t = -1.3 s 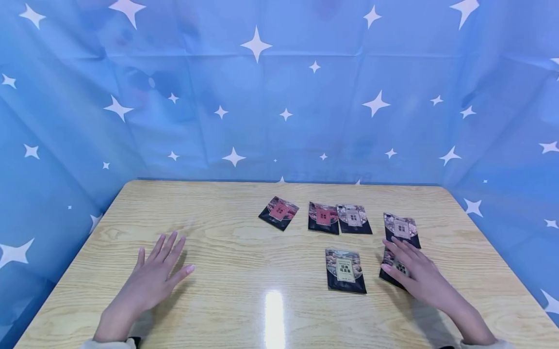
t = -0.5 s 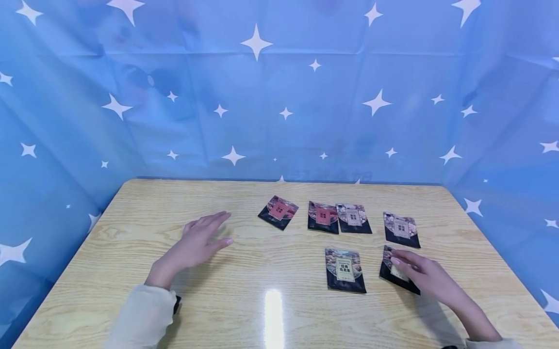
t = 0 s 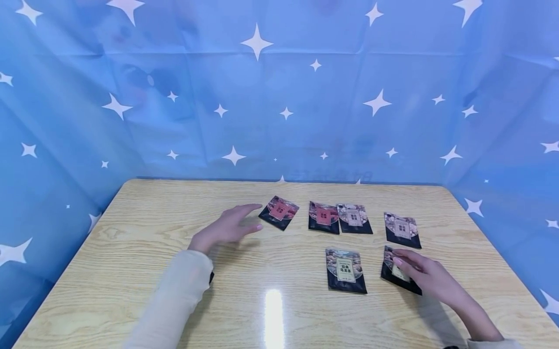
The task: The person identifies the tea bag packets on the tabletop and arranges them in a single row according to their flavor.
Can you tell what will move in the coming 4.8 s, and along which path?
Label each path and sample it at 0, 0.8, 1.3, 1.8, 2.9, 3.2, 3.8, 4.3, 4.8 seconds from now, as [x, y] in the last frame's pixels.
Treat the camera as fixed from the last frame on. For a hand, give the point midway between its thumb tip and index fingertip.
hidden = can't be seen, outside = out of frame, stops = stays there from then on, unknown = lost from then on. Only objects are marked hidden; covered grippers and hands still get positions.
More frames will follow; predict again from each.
red-label tea packet: [279, 212] [280, 213] [266, 218] [235, 227] [180, 249] [175, 251] stops
left hand: [268, 215] [288, 213] [271, 217] [240, 229] [188, 254] [183, 256] [179, 252] stops
right hand: [401, 255] [401, 256] [401, 256] [401, 256] [401, 256] [400, 257] [400, 257] [400, 257] [388, 232]

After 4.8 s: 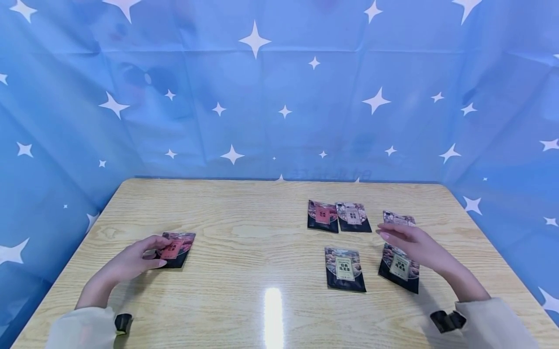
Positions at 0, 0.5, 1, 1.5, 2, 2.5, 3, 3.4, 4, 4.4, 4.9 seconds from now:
red-label tea packet: [322, 216] [322, 216] [322, 216] [321, 218] [302, 225] [269, 237] [238, 247] [221, 251] stops
right hand: [387, 231] [349, 216] [333, 211] [328, 213] [309, 220] [273, 235] [242, 247] [223, 256] [218, 253] [241, 242] [279, 232]

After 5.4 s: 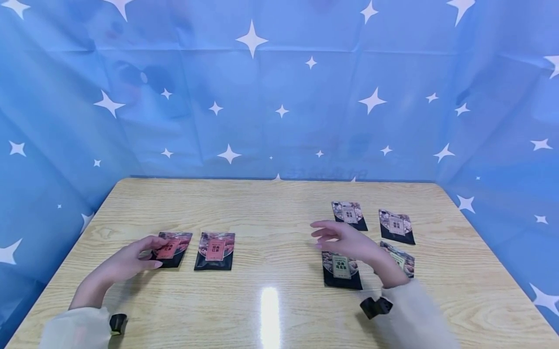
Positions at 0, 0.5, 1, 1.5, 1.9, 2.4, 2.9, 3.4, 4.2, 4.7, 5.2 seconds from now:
green-label tea packet: [341, 267] [341, 267] [339, 266] [321, 258] [298, 251] [274, 250] [261, 252] stops
right hand: [320, 236] [350, 257] [350, 265] [332, 259] [308, 252] [281, 251] [268, 252] [266, 248] [302, 239] [352, 236] [404, 248]

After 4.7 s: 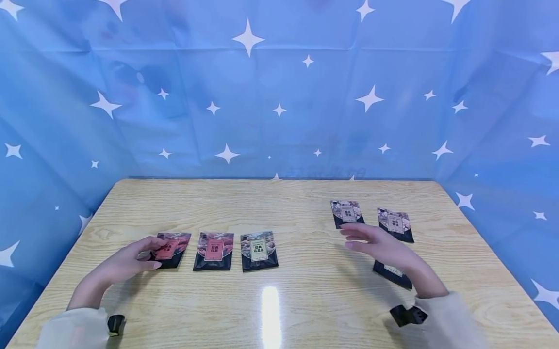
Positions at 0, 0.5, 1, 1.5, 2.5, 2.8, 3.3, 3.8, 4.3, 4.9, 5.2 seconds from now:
green-label tea packet: [394, 265] [394, 265] [392, 262] [372, 255] [306, 249] [302, 249] stops
pale pink tea packet: [348, 214] [348, 214] [348, 214] [348, 214] [348, 214] [348, 214] [348, 214] [348, 214] [348, 215] [347, 221] [346, 229]
right hand: [351, 235] [403, 246] [399, 256] [377, 251] [310, 248] [305, 248] [317, 234] [352, 209] [353, 210] [352, 218] [352, 227]

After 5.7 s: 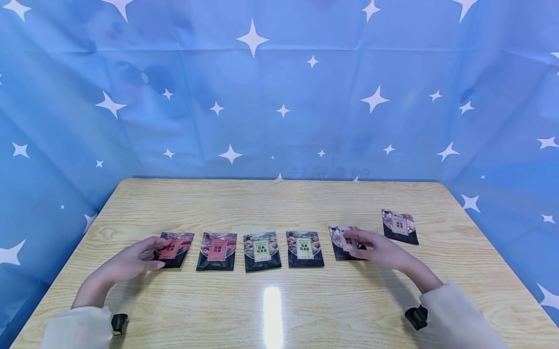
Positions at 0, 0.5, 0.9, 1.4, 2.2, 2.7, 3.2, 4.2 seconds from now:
pale pink tea packet: [399, 226] [399, 226] [399, 226] [399, 226] [400, 227] [400, 230] [395, 243] [386, 251]
right hand: [353, 242] [352, 248] [352, 249] [368, 238] [403, 222] [401, 226] [398, 240] [390, 248]

